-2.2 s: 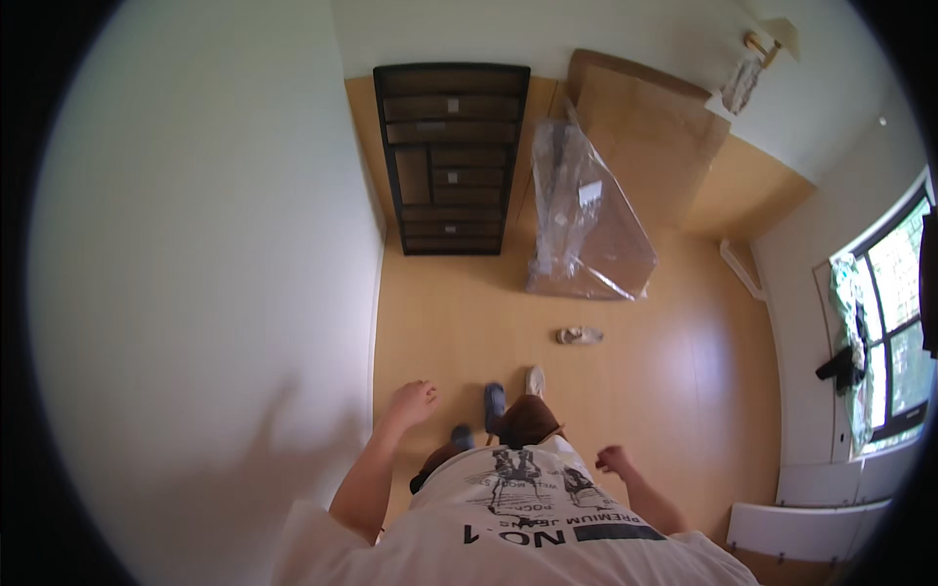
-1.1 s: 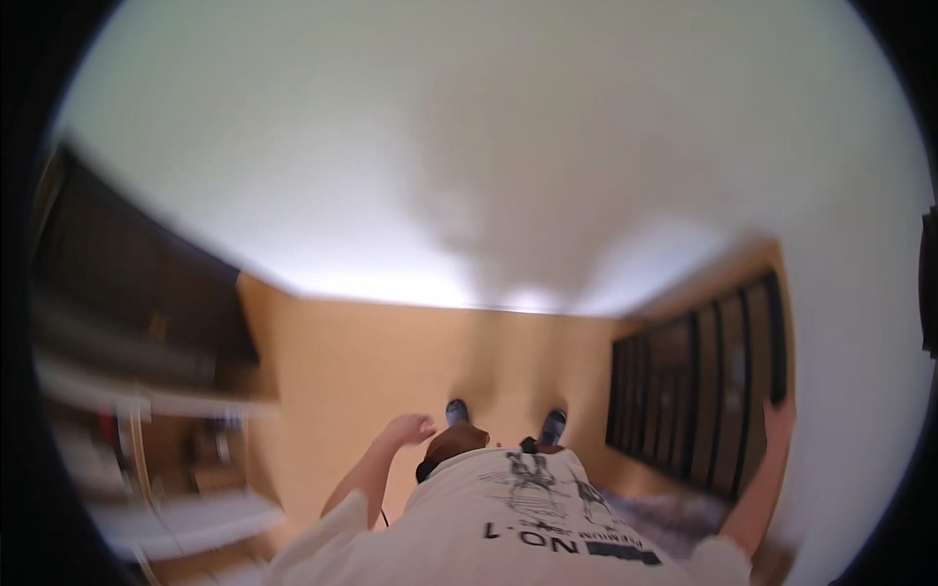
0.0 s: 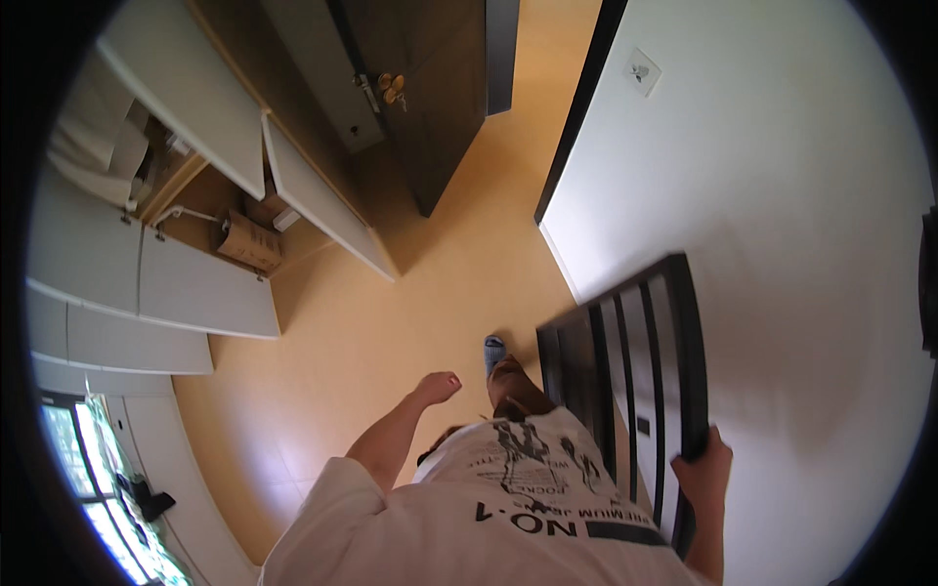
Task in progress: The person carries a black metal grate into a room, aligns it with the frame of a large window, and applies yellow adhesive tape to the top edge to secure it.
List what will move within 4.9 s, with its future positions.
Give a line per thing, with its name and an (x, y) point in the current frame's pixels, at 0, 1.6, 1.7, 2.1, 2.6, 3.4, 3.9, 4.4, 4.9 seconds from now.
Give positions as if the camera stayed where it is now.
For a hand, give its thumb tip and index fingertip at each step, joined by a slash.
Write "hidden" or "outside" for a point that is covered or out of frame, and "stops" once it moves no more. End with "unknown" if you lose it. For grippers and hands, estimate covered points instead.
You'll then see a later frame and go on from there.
black metal window grate: (623, 396) (561, 16) (560, 20) (587, 12) (570, 4) outside outside outside (257, 16)
black-framed mesh screen: (623, 396) (558, 16) (558, 20) (584, 12) (567, 5) outside outside outside (259, 15)
left hand: (458, 384)/(455, 385) (560, 8)/(565, 11) (559, 13)/(564, 16) (604, 10)/(603, 18) outside/(614, 6) outside outside (316, 3)/(321, 5) (242, 33)/(246, 33)
right hand: (681, 458)/(700, 445) outside/(563, 3) outside/(563, 7) outside outside outside outside outside (286, 14)/(280, 14)

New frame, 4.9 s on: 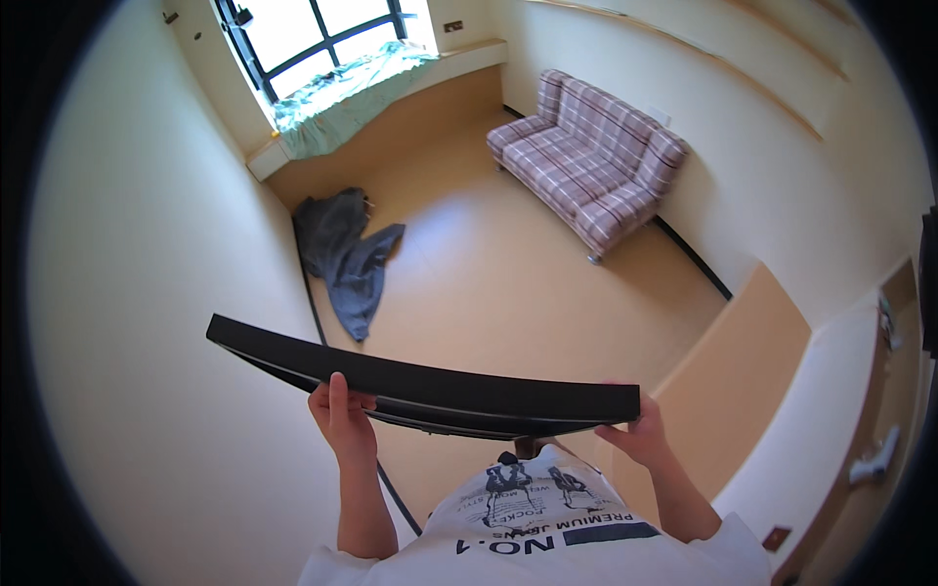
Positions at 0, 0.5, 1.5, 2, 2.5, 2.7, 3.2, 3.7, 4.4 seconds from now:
black metal window grate: (432, 398) (399, 178) (495, 35) (506, 46) (518, 43) (530, 63) (526, 61) (505, 10) (508, 9)
black-framed mesh screen: (432, 413) (400, 186) (495, 35) (506, 46) (518, 43) (530, 63) (526, 61) (504, 11) (507, 9)
left hand: (325, 372)/(346, 385) (346, 155)/(358, 165) outside/(489, 3) (500, 1)/(504, 11) (474, 55)/(477, 60) (462, 77)/(465, 80) (467, 56)/(468, 57) outside (469, 10)/(477, 13)
right hand: (592, 430)/(602, 390) (514, 199)/(514, 187) (586, 56)/(595, 54) (582, 51)/(594, 52) (587, 47)/(595, 45) (581, 50)/(585, 47) (576, 50)/(581, 46) (569, 11)/(578, 4) outside

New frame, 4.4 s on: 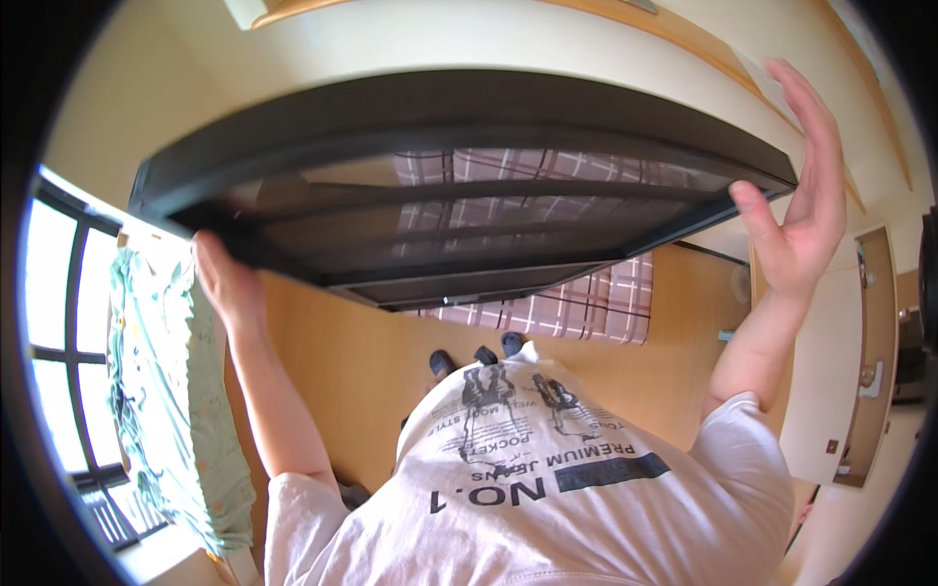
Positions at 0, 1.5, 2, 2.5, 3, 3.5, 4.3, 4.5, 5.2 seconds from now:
black metal window grate: (454, 220) (423, 212) (405, 235) (403, 237) (405, 214) (436, 238) (364, 236) (386, 241) (396, 237)
black-framed mesh screen: (454, 227) (423, 212) (405, 235) (403, 237) (405, 214) (436, 238) (364, 236) (386, 241) (396, 237)
left hand: (192, 240)/(214, 204) (190, 180)/(207, 175) (197, 184)/(233, 192) (199, 188)/(235, 192) (171, 183)/(200, 184) (188, 170)/(203, 169) (198, 154)/(209, 153) (206, 144)/(216, 143) (218, 136)/(224, 135)
right hand: (729, 169)/(771, 84) (527, 276)/(527, 275) (374, 300)/(376, 299) (362, 298)/(365, 302) (395, 324)/(398, 320) (504, 309)/(514, 297) (402, 324)/(407, 327) (382, 319)/(389, 323) (399, 315)/(396, 323)

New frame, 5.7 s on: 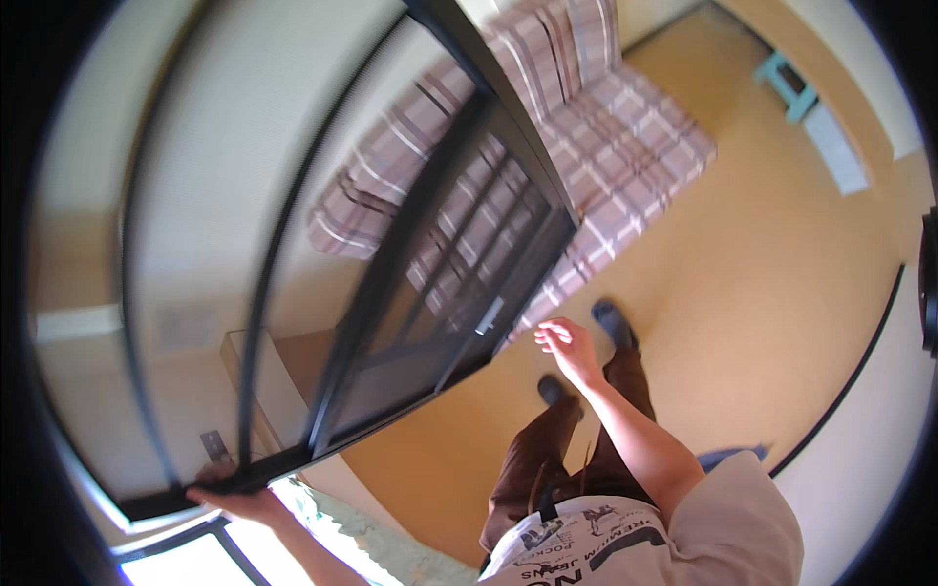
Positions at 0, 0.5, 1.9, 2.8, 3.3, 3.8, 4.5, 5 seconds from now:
black metal window grate: (366, 264) (228, 410) hidden hidden hidden hidden hidden hidden
black-framed mesh screen: (366, 264) (228, 410) hidden hidden hidden hidden hidden hidden
left hand: (190, 492)/(203, 468) (199, 527)/(200, 455) unknown
right hand: (542, 330)/(539, 327) (356, 447)/(341, 420) unknown

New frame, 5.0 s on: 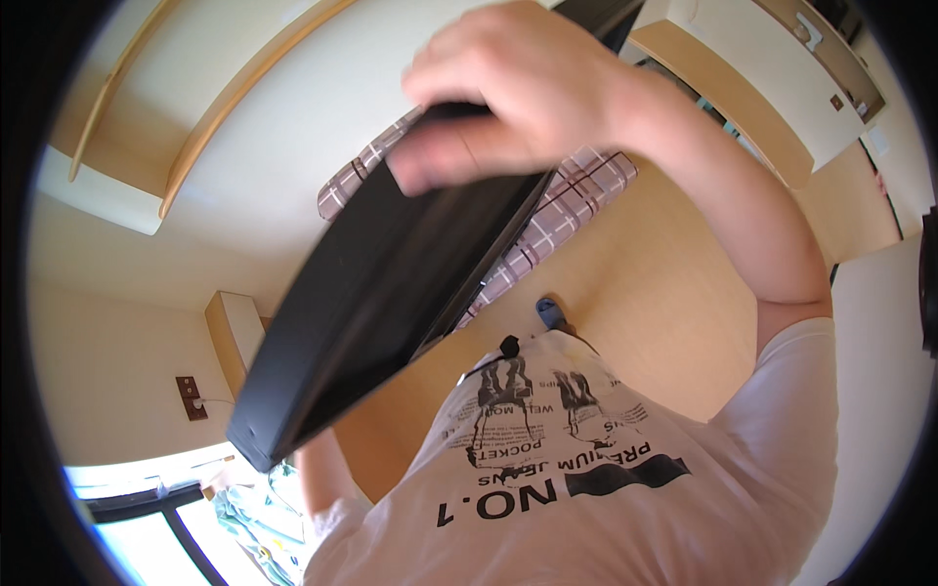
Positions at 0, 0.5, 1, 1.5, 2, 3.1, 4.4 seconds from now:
black metal window grate: (418, 249) (412, 148) (414, 142) (400, 150) (391, 148) (312, 139) (349, 196)
black-framed mesh screen: (432, 264) (414, 155) (397, 158) (392, 176) (376, 167) (247, 150) (362, 462)
left hand: (370, 354)/(384, 335) (446, 340)/(447, 339) (456, 236)/(461, 241) (480, 267)/(476, 273) (467, 270)/(461, 279) (303, 115)/(280, 97) (360, 585)/outside
right hand: (403, 192)/(480, 112) outside outside outside (331, 40)/(244, 25) (346, 48)/(322, 30) (316, 2)/(280, 3)

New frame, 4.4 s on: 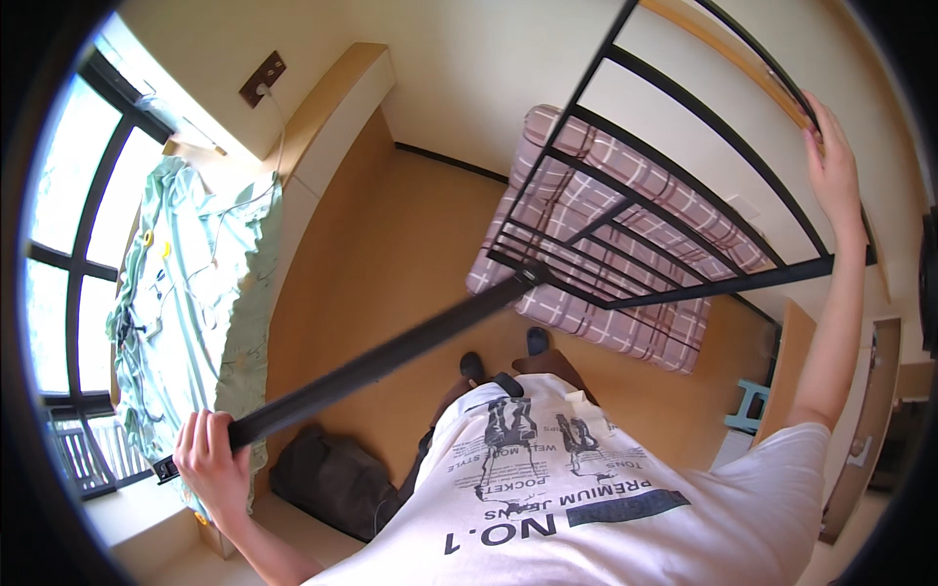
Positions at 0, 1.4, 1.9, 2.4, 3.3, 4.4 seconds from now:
black metal window grate: (645, 202) (645, 237) (646, 259) (639, 257) (671, 171) (230, 320)
black-framed mesh screen: (396, 353) (426, 108) (444, 83) (452, 72) stops
left hand: (248, 432)/(222, 427) (376, 80)/(370, 67) (410, 42)/(409, 30) (422, 16)/(425, 7) (518, 149)/(548, 96) (61, 352)/(73, 368)
right hand: (812, 130)/(806, 93) (843, 211)/(842, 202) (865, 249)/(858, 246) (857, 242)/(856, 240) (808, 160)/(816, 153) (430, 177)/(407, 210)

